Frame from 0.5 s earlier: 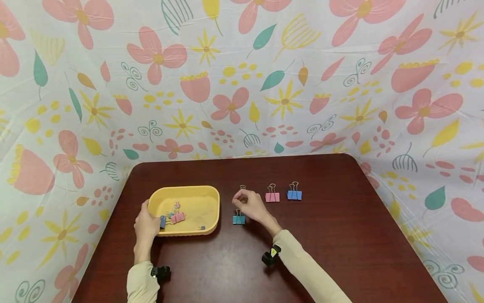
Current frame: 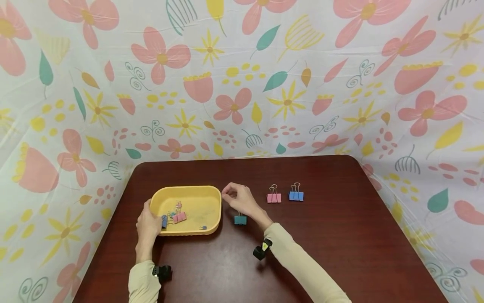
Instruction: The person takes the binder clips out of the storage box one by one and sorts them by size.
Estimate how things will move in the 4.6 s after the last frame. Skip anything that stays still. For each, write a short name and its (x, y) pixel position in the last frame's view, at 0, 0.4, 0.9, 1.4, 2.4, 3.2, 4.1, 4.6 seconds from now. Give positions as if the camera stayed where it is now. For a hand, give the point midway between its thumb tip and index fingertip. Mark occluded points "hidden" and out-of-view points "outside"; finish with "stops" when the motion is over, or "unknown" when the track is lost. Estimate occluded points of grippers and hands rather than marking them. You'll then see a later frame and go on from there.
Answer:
medium blue binder clip: (164, 221) (164, 221) (164, 221) (164, 221) (164, 221) hidden (190, 207) (204, 208)
right hand: (230, 195) (221, 193) (208, 193) (193, 198) (170, 217) (175, 225) (196, 197) (210, 197)

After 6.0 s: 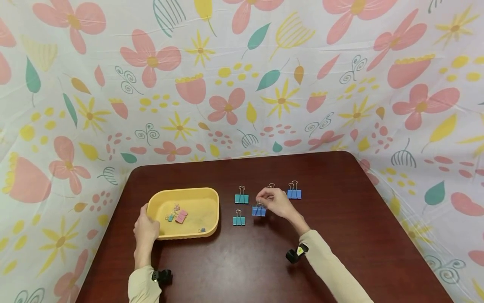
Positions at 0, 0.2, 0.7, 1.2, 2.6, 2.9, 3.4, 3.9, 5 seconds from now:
medium blue binder clip: (259, 211) (265, 216) (269, 219) stops
medium pink binder clip: (181, 216) (181, 216) (181, 216) (181, 216) (181, 216) (181, 216) (181, 216) (179, 219) (174, 231)
right hand: (264, 200) (270, 206) (275, 208) (278, 209) (244, 188) (218, 192) (184, 215) (179, 222) (183, 228)

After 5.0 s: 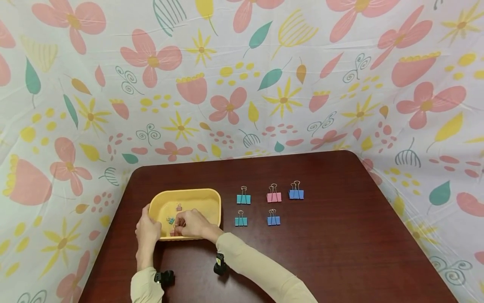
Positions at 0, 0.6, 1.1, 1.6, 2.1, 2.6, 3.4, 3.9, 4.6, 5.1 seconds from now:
medium pink binder clip: (176, 231) (179, 225) (190, 218) (215, 209) (236, 203) (265, 203) (290, 211) (296, 216) stops
right hand: (184, 229) (187, 217) (198, 209) (222, 198) (244, 192) (272, 192) (298, 200) (304, 205) (305, 208) (305, 203)

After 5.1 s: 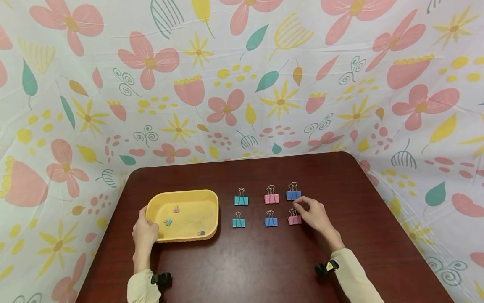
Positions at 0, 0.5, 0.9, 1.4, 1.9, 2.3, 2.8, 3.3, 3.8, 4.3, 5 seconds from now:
small blue binder clip: (202, 232) (202, 232) (202, 232) (202, 232) hidden hidden hidden hidden hidden (204, 223) (223, 221)
right hand: (303, 204) (297, 195) (273, 187) (223, 194) (188, 219) (188, 233) (205, 235) (213, 232) (208, 230) (208, 218) (226, 216)

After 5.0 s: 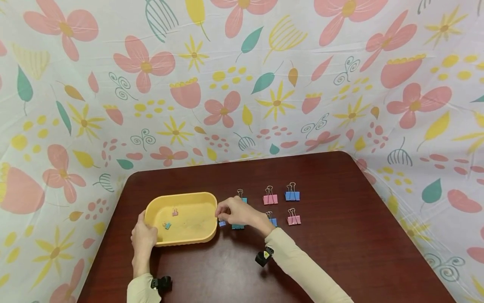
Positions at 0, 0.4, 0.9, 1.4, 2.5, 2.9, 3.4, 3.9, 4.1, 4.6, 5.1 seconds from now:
small blue binder clip: (222, 223) (229, 236) (242, 245) (240, 245) stops
right hand: (225, 217) (234, 229) (247, 238) (246, 238) (223, 218) (208, 214) (186, 219) (169, 230) (164, 231) (172, 240) (180, 239)

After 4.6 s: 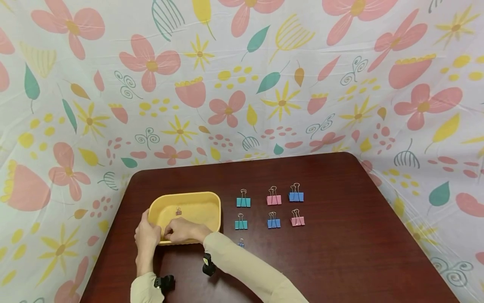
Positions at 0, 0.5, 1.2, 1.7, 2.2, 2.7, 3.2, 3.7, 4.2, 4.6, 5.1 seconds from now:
small teal binder clip: hidden hidden (190, 229) (204, 224) (220, 222) (231, 224) (250, 225) (265, 234) (272, 239) stops
right hand: (175, 239) (183, 238) (196, 224) (210, 219) (224, 217) (236, 217) (254, 219) (270, 227) (278, 233) (277, 232) (255, 214)

